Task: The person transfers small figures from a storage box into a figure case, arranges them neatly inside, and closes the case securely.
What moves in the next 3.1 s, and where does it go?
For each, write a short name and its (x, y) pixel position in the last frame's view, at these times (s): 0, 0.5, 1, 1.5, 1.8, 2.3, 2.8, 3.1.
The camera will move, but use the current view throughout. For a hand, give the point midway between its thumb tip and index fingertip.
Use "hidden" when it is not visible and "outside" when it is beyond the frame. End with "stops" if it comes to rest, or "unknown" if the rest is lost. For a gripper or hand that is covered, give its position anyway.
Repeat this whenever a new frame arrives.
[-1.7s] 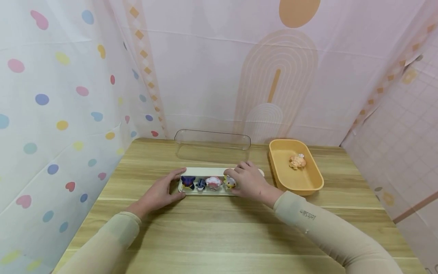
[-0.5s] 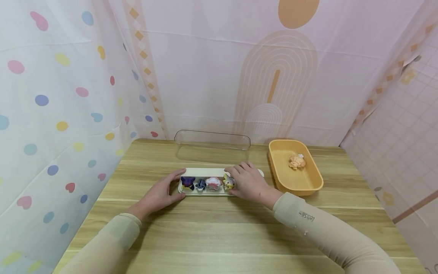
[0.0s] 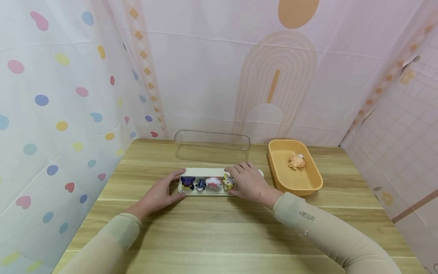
right hand: (217, 180) (221, 177) (227, 174) (232, 170) (235, 169) (246, 162) (267, 149) unknown

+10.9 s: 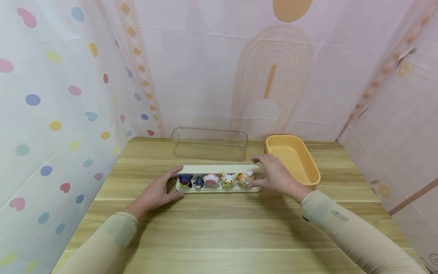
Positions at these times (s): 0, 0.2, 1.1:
right hand: (241, 171) (248, 157) unknown

